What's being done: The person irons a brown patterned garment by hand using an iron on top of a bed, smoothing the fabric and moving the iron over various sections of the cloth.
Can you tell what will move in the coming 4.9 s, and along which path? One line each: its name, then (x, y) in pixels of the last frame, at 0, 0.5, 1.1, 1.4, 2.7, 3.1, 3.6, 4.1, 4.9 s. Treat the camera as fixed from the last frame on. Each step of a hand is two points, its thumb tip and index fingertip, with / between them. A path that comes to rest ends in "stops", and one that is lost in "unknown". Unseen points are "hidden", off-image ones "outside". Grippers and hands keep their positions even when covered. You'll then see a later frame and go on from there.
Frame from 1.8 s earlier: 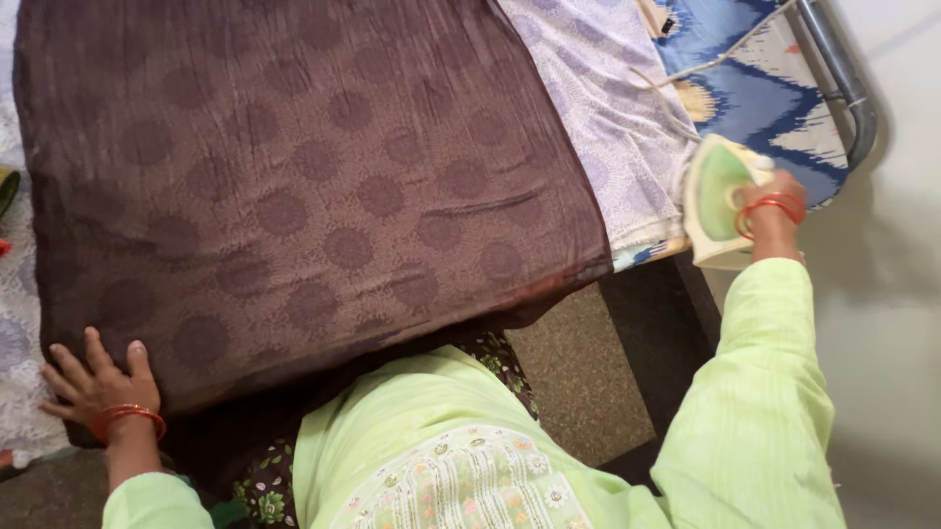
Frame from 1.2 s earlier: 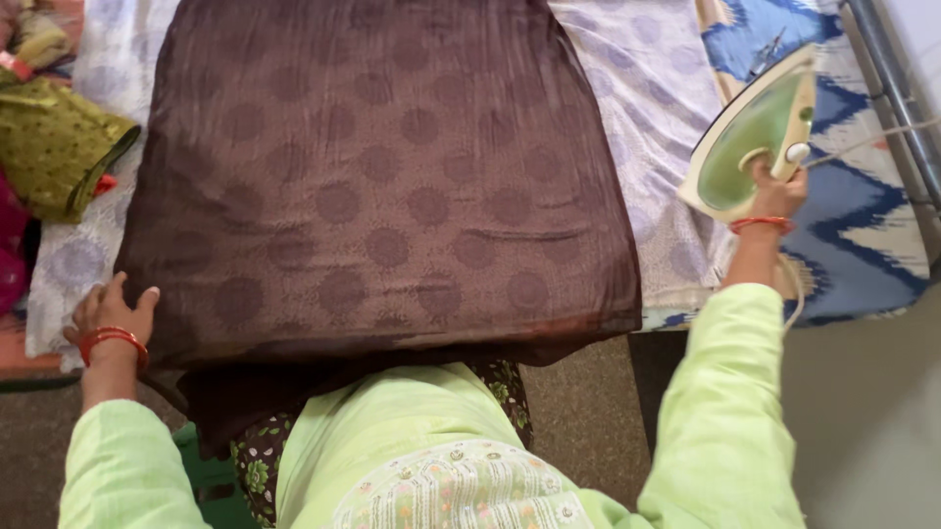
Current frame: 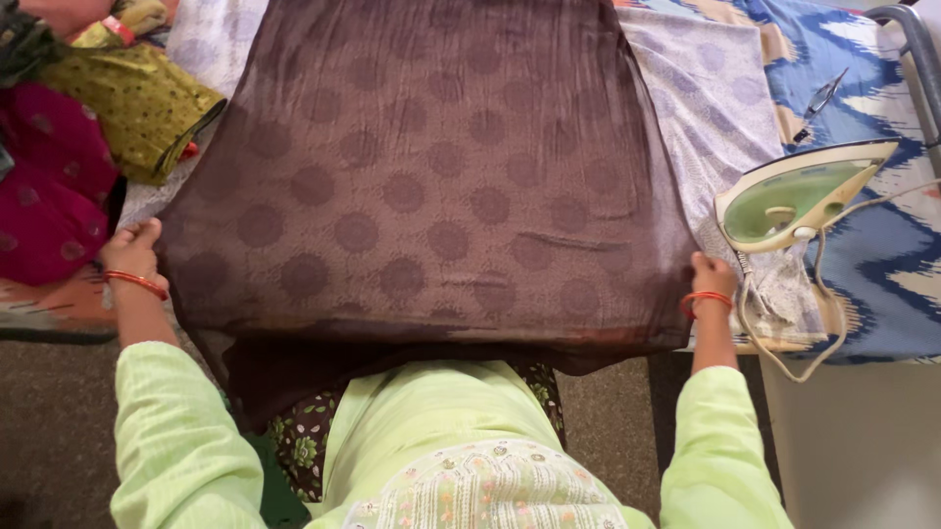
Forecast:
sheer brown garment: (426, 198) (406, 209) (423, 193) (414, 192) (440, 188) (456, 184) (471, 184) (448, 179) (434, 183)
left hand: (154, 219)/(150, 223) (21, 332)/(23, 330) (200, 279)/(168, 268) (521, 281)/(524, 245) (538, 280)/(547, 245) (360, 99)/(339, 67) (323, 46)/(314, 29) (347, 139)/(332, 106) (323, 203)/(291, 176)
right hand: (692, 247)/(701, 257) (762, 334)/(759, 338) (704, 297)/(712, 300) (652, 185)/(647, 193) (547, 139)/(570, 115) (546, 143)/(571, 123) (545, 146)/(570, 125) (542, 141)/(568, 121) (561, 224)/(589, 206)

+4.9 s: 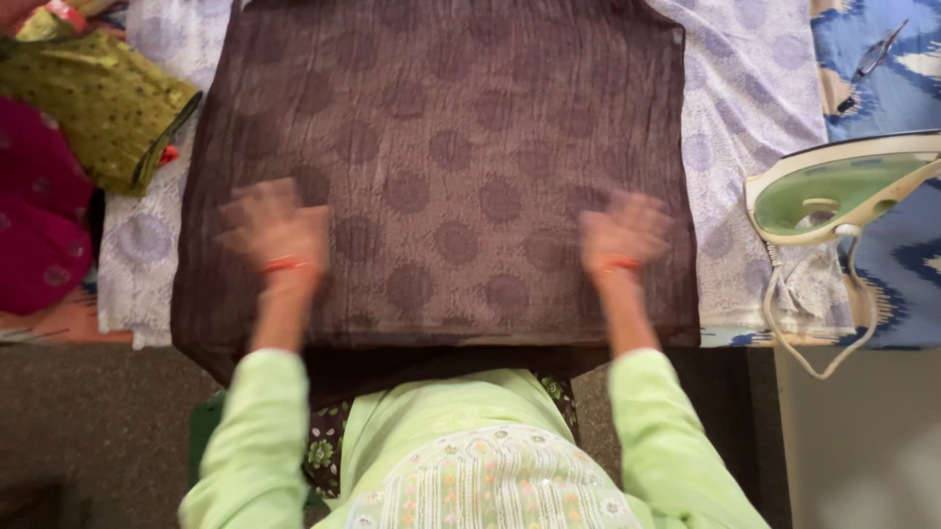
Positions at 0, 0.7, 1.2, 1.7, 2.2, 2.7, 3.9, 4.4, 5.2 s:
green and white iron: (837, 190) (837, 190) (827, 139) (703, 233) (687, 194) (697, 229) (649, 132) (634, 224) (587, 145)
sheer brown garment: (438, 176) (416, 158) stops
left hand: (318, 209)/(280, 181) (311, 227)/(273, 203) (185, 281)/(142, 277) (211, 245)/(171, 236) (331, 177)/(309, 154) (233, 219)/(205, 204) (213, 227)/(197, 215) (215, 226)/(197, 215) (217, 220)/(194, 207)
right hand: (581, 216)/(614, 194) (545, 246)/(568, 211) (791, 173)/(843, 178) (719, 220)/(740, 222) (698, 174)/(725, 168) (708, 216)/(736, 205) (659, 111)/(685, 103) (648, 212)/(673, 206) (597, 126)/(620, 118)

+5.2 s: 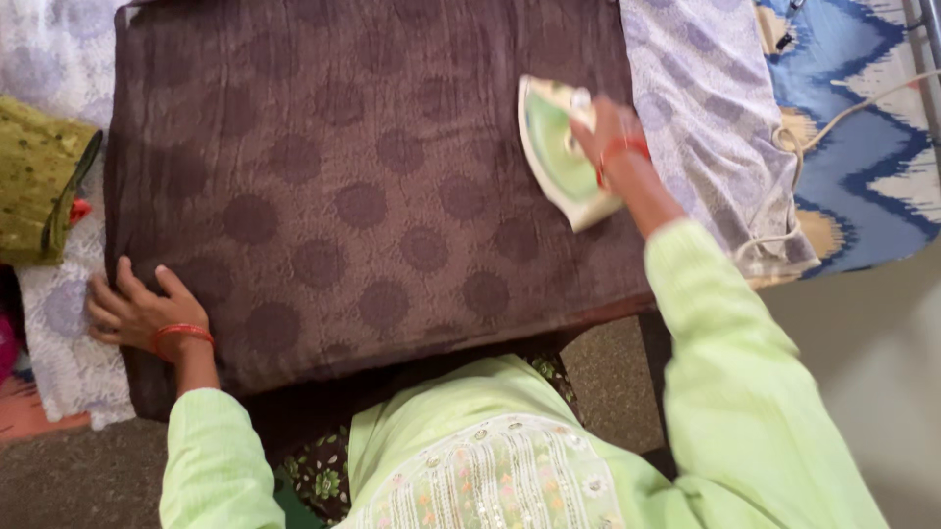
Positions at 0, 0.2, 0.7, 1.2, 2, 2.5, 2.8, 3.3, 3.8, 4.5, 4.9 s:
green and white iron: (566, 148) (584, 262) (556, 175) (517, 67) (522, 206) (469, 148) (525, 300) (444, 186) (404, 180) (411, 213) (307, 133)
left hand: (158, 276)/(128, 266) (158, 270)/(125, 261) (167, 269)/(136, 261) (173, 270)/(141, 262) (174, 258)/(138, 251) (174, 260)/(135, 253) (171, 257)/(132, 249) (177, 259)/(138, 250) (172, 260)/(135, 252) (144, 298)/(100, 293) (138, 297)/(101, 296)
right hand: (573, 125)/(595, 114) (590, 247)/(613, 231) (564, 150)/(588, 145) (517, 33)/(538, 23) (526, 188)/(549, 176) (463, 123)/(481, 104) (531, 294)/(546, 268) (443, 164)/(462, 146) (400, 162)/(416, 134) (407, 195)/(427, 172) (289, 105)/(308, 79)

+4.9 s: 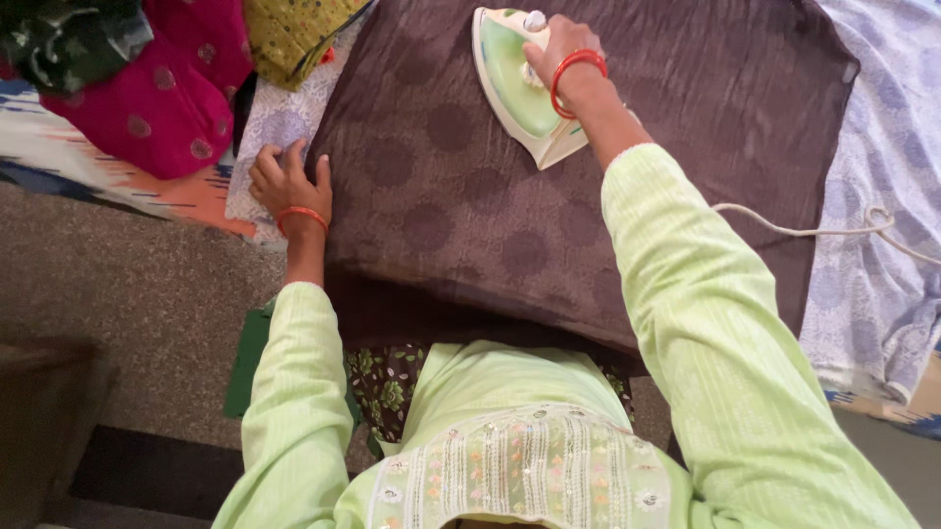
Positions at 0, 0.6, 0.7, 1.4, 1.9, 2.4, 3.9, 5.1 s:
green and white iron: (525, 84) (545, 202) (521, 160) (527, 261) (494, 196) (423, 119) (455, 129) (407, 91)
left hand: (323, 159)/(299, 144) (319, 155)/(299, 142) (319, 154)/(299, 141) (316, 149)/(298, 137) (311, 146)/(296, 133) (304, 146)/(287, 129) (368, 0)/outside (303, 193)/(293, 197)
right hand: (528, 53)/(552, 38) (552, 186)/(574, 171) (528, 140)/(550, 125) (537, 262)/(554, 243) (501, 182)/(524, 165) (418, 101)/(437, 76) (456, 109)/(483, 96) (399, 65)/(421, 38)

